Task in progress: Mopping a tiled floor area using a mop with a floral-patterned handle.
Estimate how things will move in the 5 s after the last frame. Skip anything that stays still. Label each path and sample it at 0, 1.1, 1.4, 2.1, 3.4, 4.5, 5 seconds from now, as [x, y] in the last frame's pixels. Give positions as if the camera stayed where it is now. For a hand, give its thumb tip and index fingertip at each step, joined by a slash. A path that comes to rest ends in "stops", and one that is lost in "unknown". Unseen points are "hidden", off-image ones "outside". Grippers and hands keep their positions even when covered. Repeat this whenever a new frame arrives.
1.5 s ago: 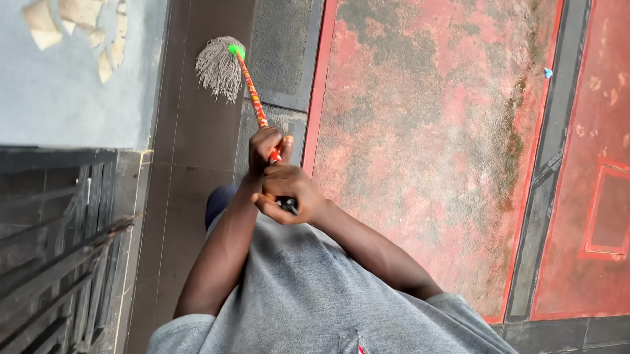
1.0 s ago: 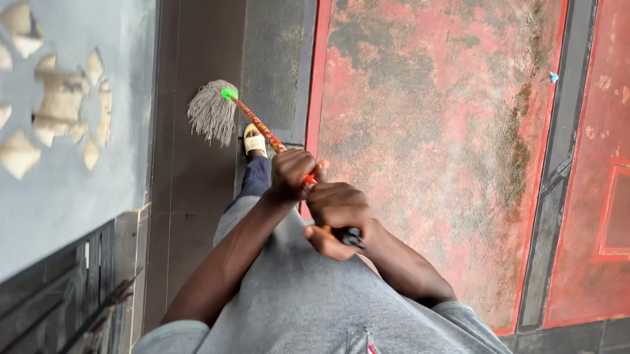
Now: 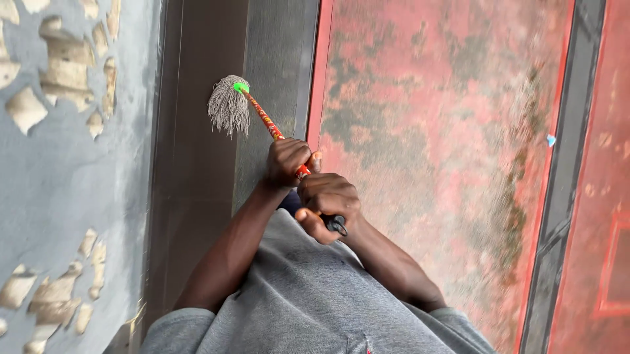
string mop with red floral handle: [268, 123] outside outside outside outside outside outside
left hand: [318, 151]/[300, 162] outside outside outside outside outside outside
right hand: [301, 208]/[321, 215] outside outside outside outside outside outside

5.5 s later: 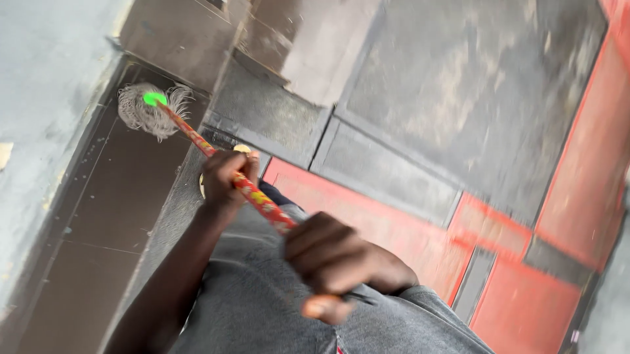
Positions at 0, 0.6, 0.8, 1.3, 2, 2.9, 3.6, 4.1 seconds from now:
string mop with red floral handle: [206, 148] [371, 175] [417, 161] outside outside outside outside outside
left hand: [256, 156]/[241, 173] [411, 223]/[392, 217] [443, 211]/[410, 202] [503, 72]/[476, 67] [433, 33]/[413, 29] outside outside outside
right hand: [313, 308]/[349, 283] outside outside [622, 176]/[586, 189] [431, 20]/[435, 34] outside outside outside

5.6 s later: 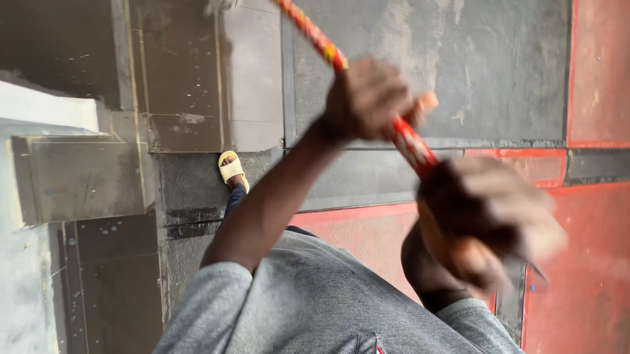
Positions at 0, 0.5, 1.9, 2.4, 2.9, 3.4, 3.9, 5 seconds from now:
string mop with red floral handle: [328, 50] outside outside outside [117, 9] [114, 64] [104, 58] [201, 264]
left hand: [422, 98]/[387, 108] outside/[243, 12] [221, 57]/[207, 79] [233, 17]/[219, 20] [274, 62]/[249, 67] [226, 75]/[217, 94] [218, 77]/[206, 101] [324, 211]/[298, 214]
right hand: [477, 248]/[487, 235] [229, 23]/[252, 37] [124, 74]/[168, 96] [192, 50]/[212, 58] [209, 54]/[263, 84] [237, 77]/[283, 100] [182, 145]/[236, 151] unknown

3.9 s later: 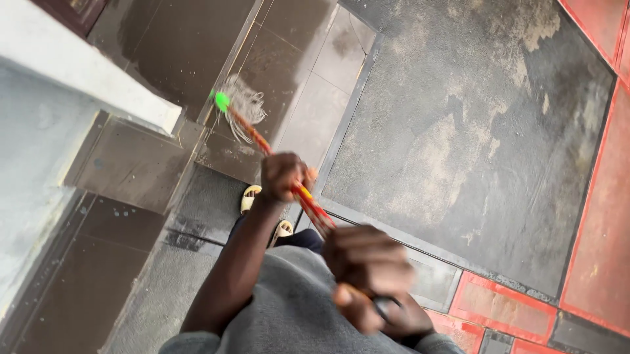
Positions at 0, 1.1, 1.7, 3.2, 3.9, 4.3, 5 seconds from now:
string mop with red floral handle: [264, 147] [263, 350] [175, 328] [230, 323] outside [200, 300] outside
left hand: [317, 168]/[298, 180] [387, 348]/[357, 334] [235, 265]/[235, 284] [316, 287]/[310, 303] [263, 257]/[263, 257] [254, 226]/[252, 235] [322, 271]/[317, 281]

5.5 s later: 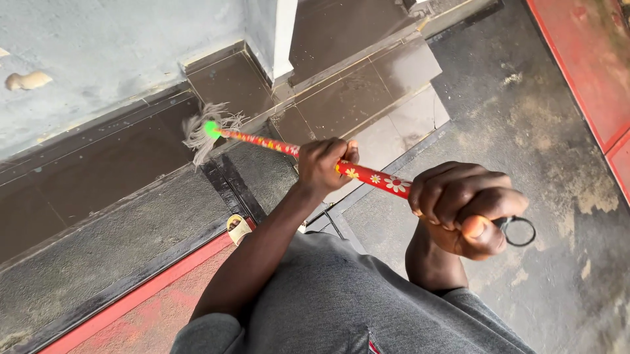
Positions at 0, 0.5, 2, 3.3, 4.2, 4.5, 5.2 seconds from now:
string mop with red floral handle: [290, 149] [299, 144] outside outside outside hidden outside
left hand: [354, 146]/[341, 161] [359, 155]/[356, 149] [82, 98]/[92, 123] outside outside outside outside
right hand: [480, 220]/[472, 223] [493, 193]/[484, 198] outside outside outside unknown

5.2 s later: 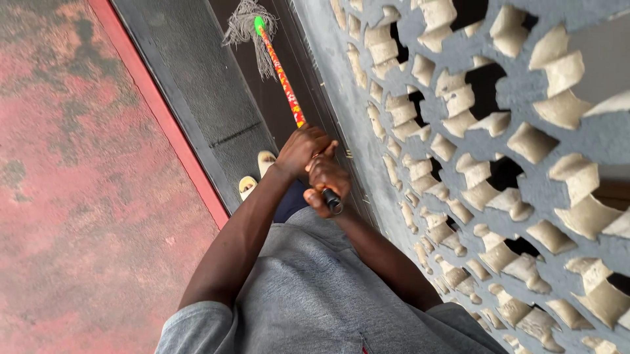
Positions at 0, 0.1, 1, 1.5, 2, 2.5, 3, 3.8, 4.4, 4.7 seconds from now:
string mop with red floral handle: [288, 91] [278, 80] outside outside outside outside hidden hidden hidden hidden
left hand: [336, 146]/[324, 152] [326, 135]/[314, 141] outside outside outside outside outside unknown
right hand: [310, 191]/[324, 193] [295, 175]/[312, 178] outside outside outside outside unknown

